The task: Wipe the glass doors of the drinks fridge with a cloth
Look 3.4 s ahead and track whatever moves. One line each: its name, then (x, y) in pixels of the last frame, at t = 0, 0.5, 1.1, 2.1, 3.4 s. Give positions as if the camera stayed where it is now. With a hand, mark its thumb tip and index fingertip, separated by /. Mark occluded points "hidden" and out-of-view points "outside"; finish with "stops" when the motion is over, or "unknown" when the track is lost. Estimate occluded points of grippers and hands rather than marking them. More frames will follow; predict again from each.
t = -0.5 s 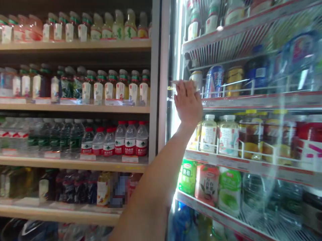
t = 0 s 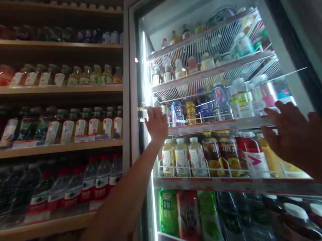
small pale cleaning cloth: (152, 111) (147, 112) (177, 101) (172, 106) (205, 144)
left hand: (165, 115)/(158, 107) (158, 112)/(153, 103) (187, 108)/(182, 98) (185, 112)/(179, 101) (204, 154)/(207, 143)

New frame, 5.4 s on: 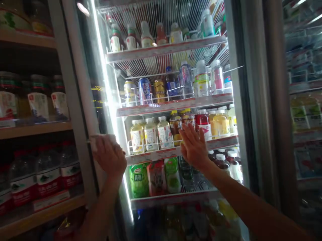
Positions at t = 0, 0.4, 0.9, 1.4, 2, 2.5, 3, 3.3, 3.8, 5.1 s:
small pale cleaning cloth: (102, 141) (146, 150) (130, 153) (134, 134) (198, 111) (244, 114) (219, 139) (207, 187) (173, 166) (119, 175)
left hand: (122, 144)/(111, 133) (150, 162)/(151, 150) (140, 163)/(138, 151) (149, 145)/(144, 132) (201, 122)/(203, 108) (242, 128)/(252, 116) (222, 160)/(230, 150) (205, 203)/(216, 197) (174, 184)/(183, 176) (133, 187)/(129, 177)
right hand: (182, 143)/(180, 128) (183, 144)/(180, 130) (187, 146)/(185, 131) (203, 149)/(202, 134) (232, 146)/(238, 130) (256, 148)/(266, 131) (251, 171)/(255, 155) (228, 183)/(228, 167) (207, 186)/(202, 171) (179, 199)/(170, 185)

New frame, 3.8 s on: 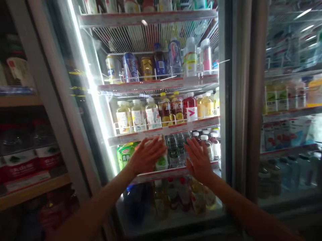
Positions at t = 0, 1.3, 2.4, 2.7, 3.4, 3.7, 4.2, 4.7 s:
small pale cleaning cloth: (158, 144) (102, 154) (142, 139) (140, 135) (206, 129) (162, 137) (180, 138) (199, 140)
left hand: (159, 160)/(167, 151) (119, 165)/(113, 155) (148, 149)/(147, 136) (144, 154)/(138, 138) (128, 153)/(110, 144) (140, 152)/(125, 141) (139, 152)/(125, 141) (147, 160)/(137, 150)
right hand: (188, 159)/(184, 145) (163, 171)/(154, 159) (164, 162)/(155, 150) (140, 156)/(136, 140) (191, 142)/(199, 128) (159, 153)/(155, 140) (175, 152)/(174, 139) (189, 156)/(193, 142)

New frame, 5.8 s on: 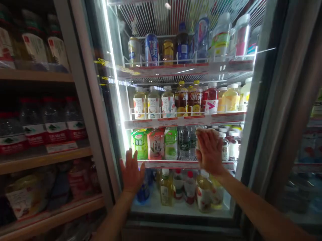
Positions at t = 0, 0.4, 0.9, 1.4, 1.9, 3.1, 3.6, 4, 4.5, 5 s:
small pale cleaning cloth: (208, 134) (149, 143) (119, 146) (121, 102) (180, 86) (195, 81) (181, 80) (189, 65) (156, 72) (125, 68)
left hand: (143, 162)/(137, 150) (130, 168)/(125, 156) (108, 160)/(101, 148) (105, 144)/(97, 132) (130, 118)/(122, 105) (146, 116)/(138, 102) (138, 107)/(129, 94) (135, 98)/(127, 85) (131, 90)/(120, 75) (105, 85)/(96, 74)
right hand: (196, 150)/(196, 137) (156, 160)/(144, 151) (128, 161)/(114, 152) (125, 124)/(114, 110) (168, 104)/(168, 85) (188, 103)/(189, 83) (176, 100)/(173, 80) (179, 87)/(181, 63) (157, 91)/(150, 69) (125, 92)/(115, 71)

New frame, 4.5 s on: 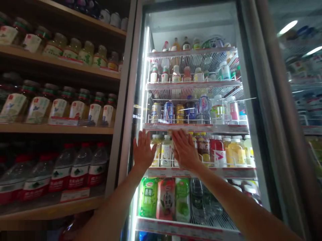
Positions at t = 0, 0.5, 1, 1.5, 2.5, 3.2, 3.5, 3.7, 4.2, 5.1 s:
small pale cleaning cloth: (178, 134) (154, 129) (138, 118) (241, 102) (244, 89) (213, 87) (235, 90) (208, 93) (204, 99) (231, 105)
left hand: (156, 143)/(149, 132) (138, 139)/(133, 130) (129, 130)/(124, 120) (154, 113)/(148, 104) (168, 107)/(161, 98) (170, 106)/(164, 96) (180, 106)/(173, 97) (189, 109)/(184, 98) (188, 111)/(182, 101) (183, 124)/(177, 111)
right hand: (177, 147)/(174, 132) (152, 145)/(148, 131) (135, 131)/(131, 119) (227, 108)/(233, 98) (232, 98)/(236, 86) (206, 99)/(205, 86) (218, 101)/(224, 90) (199, 108)/(198, 95) (196, 113)/(197, 100) (222, 119)/(222, 107)

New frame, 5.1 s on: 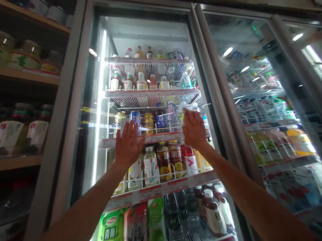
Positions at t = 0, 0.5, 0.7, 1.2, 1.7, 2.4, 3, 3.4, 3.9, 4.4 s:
small pale cleaning cloth: (191, 113) (164, 126) (193, 122) (170, 130) (185, 138) (180, 152) (216, 161) (210, 165) (170, 175) (194, 173)
left hand: (144, 137)/(137, 123) (144, 143)/(137, 127) (144, 148)/(137, 131) (144, 152)/(137, 136) (145, 157)/(137, 140) (145, 170)/(139, 154) (146, 177)/(139, 161) (148, 189)/(141, 173) (148, 191)/(142, 175) (148, 192)/(142, 176)
right hand: (185, 127)/(185, 115) (157, 143)/(156, 128) (186, 137)/(186, 124) (165, 148)/(163, 133) (178, 155)/(179, 140) (175, 172)/(175, 154) (200, 177)/(207, 161) (201, 183)/(204, 168) (169, 200)/(162, 182) (188, 194)/(188, 177)

